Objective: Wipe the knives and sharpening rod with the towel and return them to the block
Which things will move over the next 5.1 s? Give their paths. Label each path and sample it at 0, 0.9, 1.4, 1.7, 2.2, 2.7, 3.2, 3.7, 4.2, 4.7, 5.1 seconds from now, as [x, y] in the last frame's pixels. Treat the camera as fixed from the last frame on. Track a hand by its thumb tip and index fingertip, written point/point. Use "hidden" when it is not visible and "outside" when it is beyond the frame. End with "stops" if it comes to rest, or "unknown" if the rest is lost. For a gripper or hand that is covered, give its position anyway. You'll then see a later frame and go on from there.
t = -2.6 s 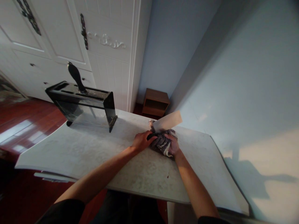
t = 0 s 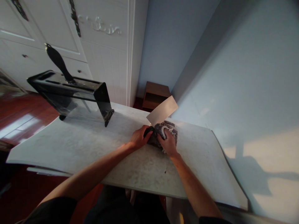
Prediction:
steel cleaver with black handle: [160, 114] [164, 118] [162, 117] [163, 116] [161, 115] [166, 119] [162, 116] [166, 121] [163, 116] [161, 119] [162, 120]
brown patterned towel: [164, 133] [161, 134] [161, 134] [162, 135] [160, 136] [160, 135] [162, 135] [159, 135] [163, 135] [171, 134] [169, 137]
right hand: [158, 134]/[160, 133] [160, 134]/[163, 126] [159, 135]/[158, 126] [160, 135]/[156, 129] [162, 132]/[163, 129] [161, 133]/[163, 132] [159, 133]/[159, 132] [160, 133]/[162, 132] [162, 130]/[163, 129] [186, 126]/[183, 128] [176, 131]/[182, 124]

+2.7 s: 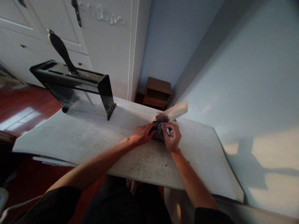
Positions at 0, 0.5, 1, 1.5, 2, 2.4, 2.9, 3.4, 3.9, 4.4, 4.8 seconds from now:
steel cleaver with black handle: [168, 114] [165, 111] [169, 116] [166, 111] [163, 114] [164, 116] [170, 118] [170, 117] [165, 123] [166, 124] [166, 118]
brown patterned towel: [162, 129] [164, 130] [162, 130] [165, 130] [173, 129] [171, 132] [174, 135] [174, 135] [178, 133] [185, 131] [185, 130]
right hand: [163, 128]/[165, 127] [161, 128]/[161, 127] [163, 128]/[164, 126] [164, 125]/[165, 124] [188, 122]/[185, 123] [179, 126]/[184, 120] [163, 128]/[160, 121] [162, 128]/[158, 121] [179, 123]/[180, 120] [191, 122]/[193, 119] [193, 122]/[192, 122]

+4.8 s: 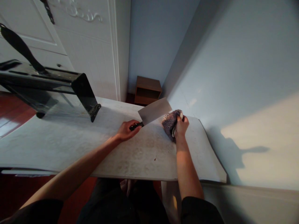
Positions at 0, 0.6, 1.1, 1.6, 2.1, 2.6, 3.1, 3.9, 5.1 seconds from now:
steel cleaver with black handle: [151, 114] [155, 122] [155, 121] [150, 114] [148, 109] [146, 105] [139, 102] [148, 107] [151, 110]
brown patterned towel: [172, 124] [174, 126] [173, 126] [168, 124] [155, 126] [153, 125] [150, 124] [156, 127] [158, 127]
left hand: [140, 127]/[140, 125] [142, 132]/[141, 131] [142, 131]/[141, 130] [141, 126]/[139, 125] [142, 126]/[139, 124] [141, 127]/[137, 121] [131, 113]/[135, 122] [142, 132]/[137, 129] [141, 135]/[137, 131]
right hand: [178, 116]/[178, 116] [180, 114]/[179, 111] [177, 113]/[177, 112] [173, 115]/[173, 113] [156, 118]/[158, 115] [144, 125]/[145, 124] [149, 121]/[151, 117] [142, 128]/[141, 119] [143, 127]/[140, 121]

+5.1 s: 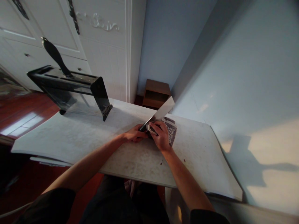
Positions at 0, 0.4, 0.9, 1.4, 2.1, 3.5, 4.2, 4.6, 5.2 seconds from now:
steel cleaver with black handle: [160, 113] [157, 111] [158, 111] [159, 113] [159, 116] [158, 117] [158, 117] [158, 121] [157, 119]
brown patterned towel: [165, 131] [164, 130] [161, 128] [166, 130] [163, 131] [162, 130] [170, 129] [172, 130] [182, 127]
left hand: [149, 137]/[145, 132] [148, 134]/[144, 130] [148, 135]/[144, 130] [147, 136]/[144, 131] [146, 138]/[143, 132] [147, 130]/[143, 131] [147, 124]/[143, 128] stops
right hand: [150, 129]/[148, 123] [159, 125]/[159, 120] [162, 122]/[166, 119] [152, 129]/[151, 123] [168, 119]/[168, 119] [166, 121]/[168, 120] [177, 121]/[178, 121] [178, 120]/[179, 120] [193, 120]/[195, 122]

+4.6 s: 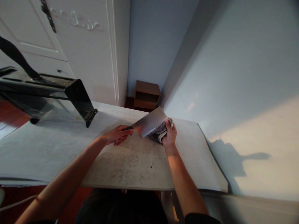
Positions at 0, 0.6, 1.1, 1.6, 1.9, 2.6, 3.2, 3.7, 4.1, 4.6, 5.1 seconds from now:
steel cleaver with black handle: [147, 124] [145, 121] [148, 121] [150, 131] [150, 129] [152, 131] [142, 111] [154, 112] [154, 110] [160, 116] [160, 114]
brown patterned towel: [161, 132] [170, 128] [164, 135] [166, 134] [175, 132] [171, 132] [160, 133] [154, 137] [152, 138] [155, 140] [154, 137]
left hand: [134, 131]/[130, 134] [135, 129]/[129, 132] [139, 132]/[133, 136] [140, 137]/[134, 140] [136, 135]/[132, 138] [136, 135]/[133, 139] [132, 123]/[136, 127] [143, 136]/[143, 127] [141, 134]/[142, 124] [138, 136]/[145, 126] [140, 136]/[146, 126]
right hand: [166, 121]/[168, 121] [180, 120]/[182, 122] [149, 128]/[150, 124] [170, 123]/[173, 121] [188, 122]/[187, 124] [175, 119]/[174, 117] [163, 122]/[161, 120] [155, 124]/[152, 123] [156, 124]/[149, 126] [144, 137]/[145, 133] [147, 131]/[147, 127]

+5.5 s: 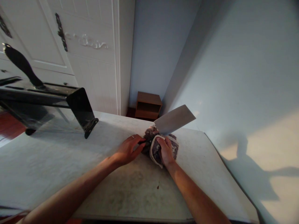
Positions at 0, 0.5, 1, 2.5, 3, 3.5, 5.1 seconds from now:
steel cleaver with black handle: [169, 123] [166, 116] [155, 109] [140, 116] stops
left hand: [144, 145]/[146, 143] [148, 150]/[147, 146] [146, 148]/[148, 145] [148, 143]/[148, 147] [148, 140]/[150, 145] [147, 140]/[148, 143] [133, 140]/[132, 137]
right hand: [157, 138]/[157, 136] [158, 138]/[156, 138] [147, 144]/[147, 137] [145, 148]/[145, 141] unknown

